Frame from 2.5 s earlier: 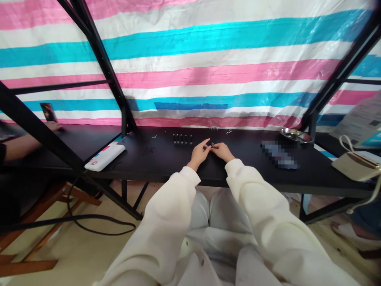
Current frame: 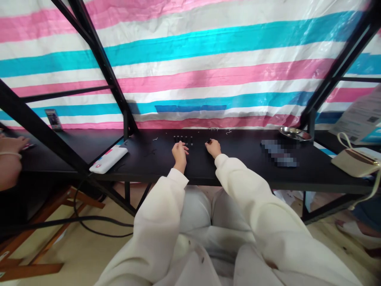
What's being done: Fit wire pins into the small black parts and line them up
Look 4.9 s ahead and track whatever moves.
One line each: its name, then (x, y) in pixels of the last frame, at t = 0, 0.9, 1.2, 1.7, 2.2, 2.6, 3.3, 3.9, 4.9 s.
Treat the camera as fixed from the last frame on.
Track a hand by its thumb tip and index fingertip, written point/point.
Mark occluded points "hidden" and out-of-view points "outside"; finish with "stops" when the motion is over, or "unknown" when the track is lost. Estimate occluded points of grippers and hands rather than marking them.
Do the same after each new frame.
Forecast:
small black cylindrical part: hidden (197, 141) (197, 141) (197, 141) (197, 141) (197, 141) (197, 141) (197, 141) (210, 145)
left hand: (180, 141)/(184, 145) (200, 150)/(203, 152) (206, 157)/(208, 151) (206, 158)/(206, 152) (206, 158)/(206, 152) (206, 159)/(206, 152) (206, 159)/(206, 152) (193, 150)/(195, 150) (209, 140)/(206, 138)

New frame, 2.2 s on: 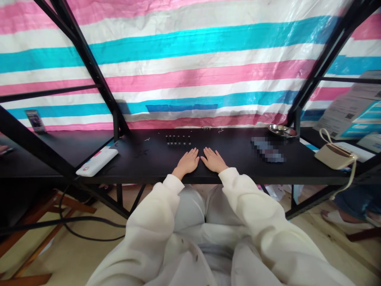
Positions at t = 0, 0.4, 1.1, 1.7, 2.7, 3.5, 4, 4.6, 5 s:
small black cylindrical part: (189, 140) (189, 140) (189, 140) (189, 140) (202, 144) (204, 144) (203, 144) stops
left hand: (199, 158)/(199, 151) (199, 158)/(199, 151) (198, 158)/(199, 152) (185, 149)/(188, 149) (200, 140)/(198, 138) (202, 144)/(200, 144) (202, 143)/(200, 144) (198, 142)/(198, 147) (197, 141)/(197, 148)

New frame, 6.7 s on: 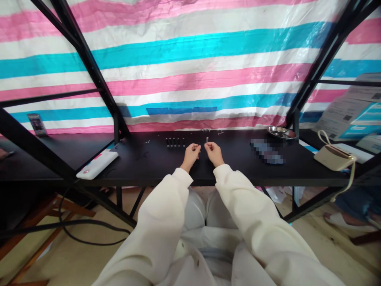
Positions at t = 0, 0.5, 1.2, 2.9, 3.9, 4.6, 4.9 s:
small black cylindrical part: (207, 141) (203, 146) (219, 135) (221, 137) stops
small black cylindrical part: (184, 142) (184, 142) (184, 142) hidden (195, 143) (201, 148) (201, 149)
right hand: (205, 145)/(204, 146) (203, 149)/(202, 149) (219, 138)/(219, 138) (209, 148)/(207, 148) (206, 145)/(206, 145) stops

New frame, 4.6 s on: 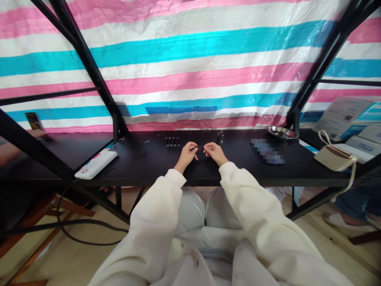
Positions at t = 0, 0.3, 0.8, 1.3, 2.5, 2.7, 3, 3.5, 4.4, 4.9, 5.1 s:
small black cylindrical part: (201, 148) (201, 148) (200, 148) (199, 148) (201, 147) (200, 148) (199, 151) (214, 145) (222, 141) stops
right hand: (203, 147)/(205, 147) (204, 146)/(206, 147) (204, 146)/(205, 148) (203, 147)/(205, 149) (204, 149)/(203, 148) (201, 153)/(201, 152) (202, 154)/(200, 152) (213, 145)/(215, 146) (220, 145)/(220, 144) (220, 145)/(223, 145) (222, 146)/(225, 145)

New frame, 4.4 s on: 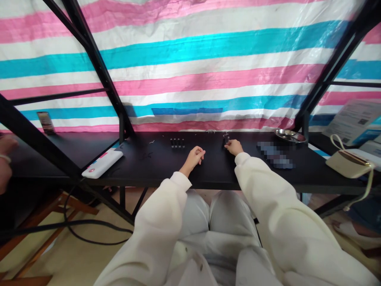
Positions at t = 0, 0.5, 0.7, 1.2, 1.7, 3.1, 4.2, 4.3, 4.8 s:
small black cylindrical part: (183, 143) (183, 143) (183, 143) (183, 143) (183, 141) (207, 149) (211, 152) (218, 150) (227, 144)
left hand: (205, 151)/(203, 153) (206, 151)/(203, 153) (206, 151)/(203, 153) (204, 156)/(204, 158) (184, 145)/(183, 137) (203, 149)/(201, 147) (204, 148)/(203, 150) stops
right hand: (225, 147)/(226, 146) (225, 148)/(228, 147) (227, 148)/(230, 147) (212, 147)/(210, 149) (209, 152)/(207, 152) (213, 146)/(213, 149) (211, 154)/(211, 155) (217, 150)/(217, 151) (224, 146)/(224, 147)

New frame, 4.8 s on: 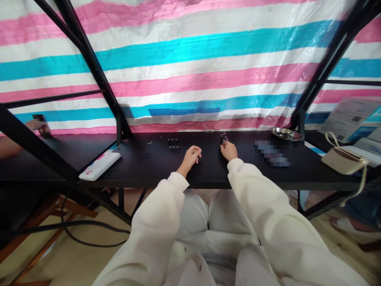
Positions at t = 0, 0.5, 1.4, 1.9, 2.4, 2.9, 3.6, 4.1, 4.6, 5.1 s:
small black cylindrical part: (177, 143) (177, 143) (178, 143) (178, 144) (203, 148) (205, 150) (204, 151) (206, 150) (204, 151) (208, 147)
left hand: (201, 149)/(200, 151) (202, 150)/(201, 152) (182, 149)/(172, 137) (181, 145)/(182, 143) (202, 149)/(200, 148) (202, 150)/(201, 151) (199, 148)/(200, 156) (201, 149)/(200, 151) (198, 147)/(199, 155) (199, 151)/(198, 152)
right hand: (221, 146)/(222, 146) (225, 149)/(226, 149) (206, 152)/(209, 156) (206, 153)/(209, 156) (208, 149)/(209, 150) (208, 149)/(210, 152) (207, 149)/(209, 152) (208, 150)/(210, 150) (208, 149)/(210, 150) (212, 147)/(213, 146)

